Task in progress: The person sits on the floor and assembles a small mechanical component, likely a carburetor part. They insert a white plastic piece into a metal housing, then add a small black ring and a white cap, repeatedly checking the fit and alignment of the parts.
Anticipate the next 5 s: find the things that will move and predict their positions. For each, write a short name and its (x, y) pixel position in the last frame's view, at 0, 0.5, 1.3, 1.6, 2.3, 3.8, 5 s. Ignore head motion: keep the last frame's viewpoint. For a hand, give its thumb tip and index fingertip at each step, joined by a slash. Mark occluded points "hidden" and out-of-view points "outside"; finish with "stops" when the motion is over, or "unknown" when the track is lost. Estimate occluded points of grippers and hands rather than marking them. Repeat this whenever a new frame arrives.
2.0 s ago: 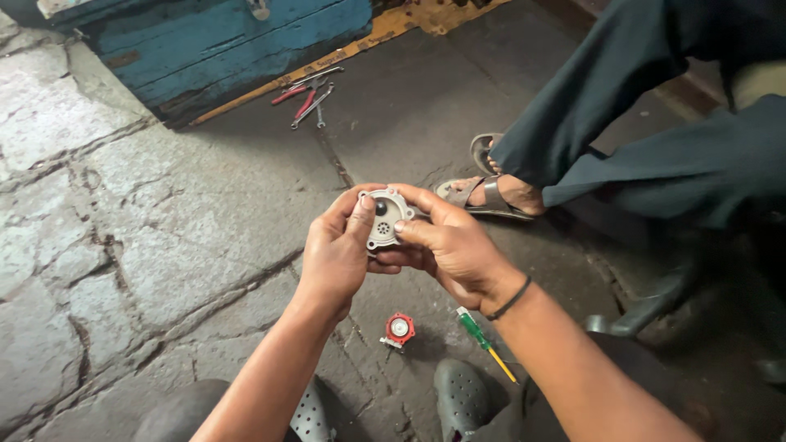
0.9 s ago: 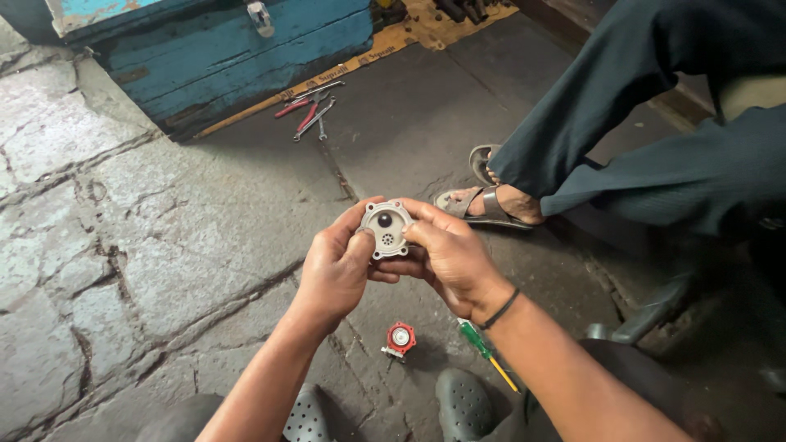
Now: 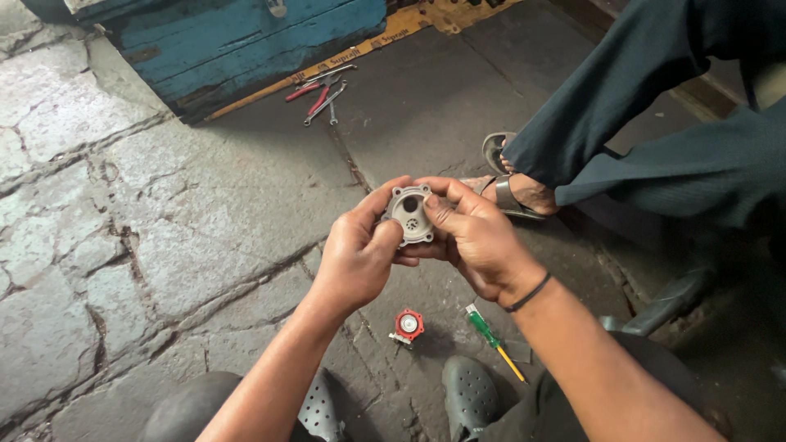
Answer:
round silver metal housing: (410, 215) (406, 219) (406, 221) (410, 236) (403, 289) (401, 291) (419, 225)
left hand: (393, 221)/(410, 182) (389, 221)/(405, 191) (400, 218)/(407, 195) (405, 236)/(410, 209) (386, 308)/(380, 263) (377, 299)/(367, 293) (393, 204)/(426, 211)
right hand: (432, 197)/(413, 188) (424, 204)/(404, 197) (412, 213)/(404, 194) (418, 243)/(406, 209) (425, 307)/(410, 261) (426, 296)/(402, 253) (482, 209)/(441, 202)

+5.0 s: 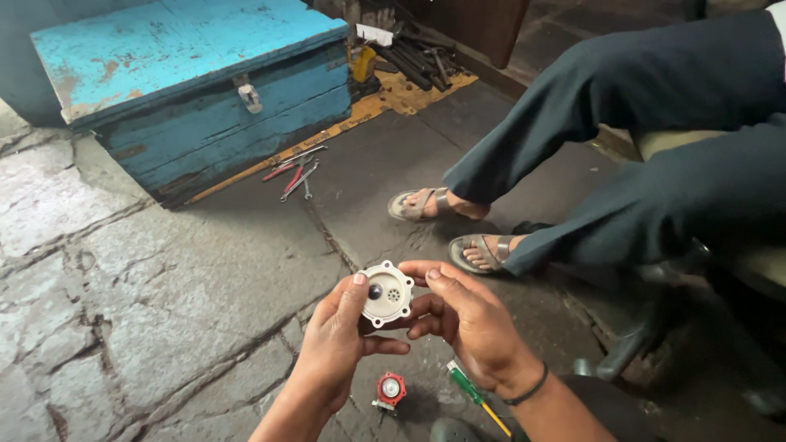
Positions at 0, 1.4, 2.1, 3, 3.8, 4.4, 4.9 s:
round silver metal housing: (384, 295) (398, 298) (404, 289) (399, 294) (400, 290) (398, 284) (388, 277)
left hand: (360, 278)/(391, 281) (380, 275)/(403, 273) (379, 284)/(401, 266) (377, 291)/(392, 263) (384, 277)/(398, 259) (380, 268)/(398, 252) (369, 278)/(380, 246)
right hand: (437, 276)/(403, 272) (413, 288)/(402, 277) (423, 279)/(414, 270) (417, 285)/(410, 278) (419, 280)/(418, 280) (412, 288)/(415, 274) (412, 283)/(410, 276)

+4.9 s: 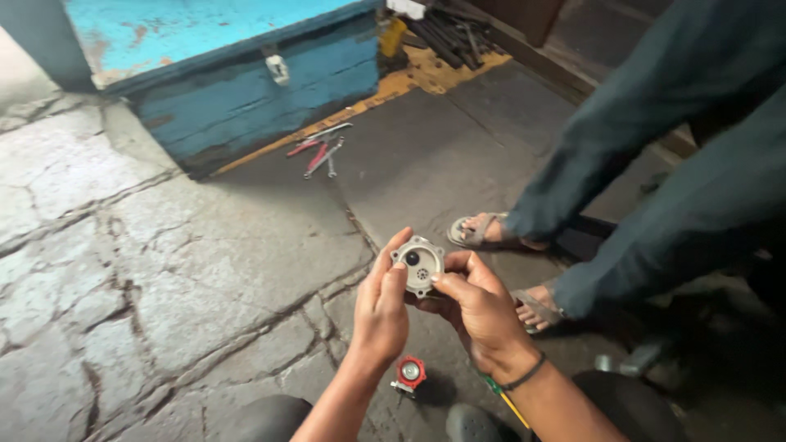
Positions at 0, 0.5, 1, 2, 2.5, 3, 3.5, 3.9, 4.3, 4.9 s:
round silver metal housing: (418, 266) (374, 267) (340, 266) (331, 294) (370, 286) (365, 279) (359, 282) (358, 278) (352, 280) (351, 278)
left hand: (398, 266)/(410, 234) (350, 258)/(365, 242) (319, 257)/(335, 242) (301, 264)/(337, 258) (348, 275)/(377, 254) (347, 263)/(369, 249) (346, 273)/(361, 257) (347, 271)/(360, 255) (345, 282)/(359, 257) (345, 283)/(354, 254)
right hand: (441, 273)/(439, 266) (384, 246)/(364, 247) (345, 245)/(322, 249) (331, 254)/(301, 269) (387, 241)/(353, 268) (386, 258)/(348, 253) (373, 269)/(344, 259) (367, 270)/(343, 259) (367, 272)/(336, 262) (358, 273)/(332, 263)

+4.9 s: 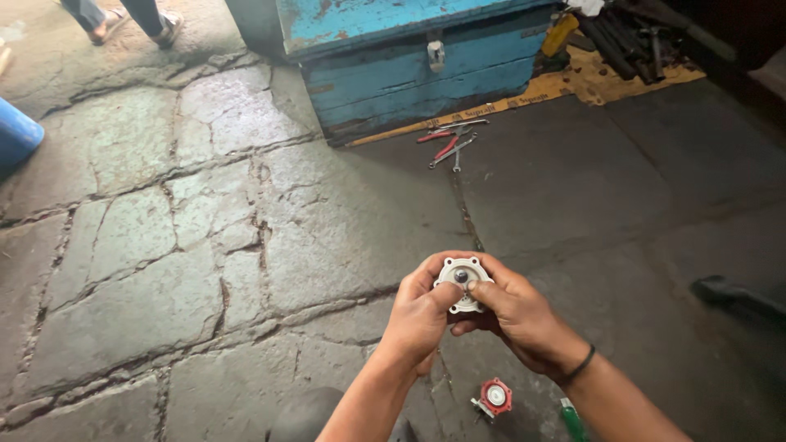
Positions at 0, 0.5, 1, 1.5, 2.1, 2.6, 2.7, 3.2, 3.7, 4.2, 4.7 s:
round silver metal housing: (463, 285) (451, 265) (420, 243) (430, 246) (434, 250) (428, 257) (430, 258) (434, 255) (438, 248) (445, 251) (460, 266)
left hand: (457, 288)/(473, 261) (445, 263)/(458, 239) (421, 243)/(423, 218) (429, 244)/(436, 217) (428, 240)/(437, 223) (423, 233)/(439, 231) (426, 233)/(440, 231) (414, 234)/(438, 224) (421, 244)/(438, 224) (424, 238)/(448, 226) (438, 255)/(462, 236)
right hand: (472, 282)/(447, 264) (460, 260)/(442, 243) (499, 245)/(482, 238) (449, 244)/(432, 223) (442, 244)/(429, 228) (445, 237)/(429, 236) (440, 236)/(429, 236) (450, 237)/(430, 235) (458, 243)/(434, 232) (467, 240)/(441, 235) (481, 263)/(454, 244)

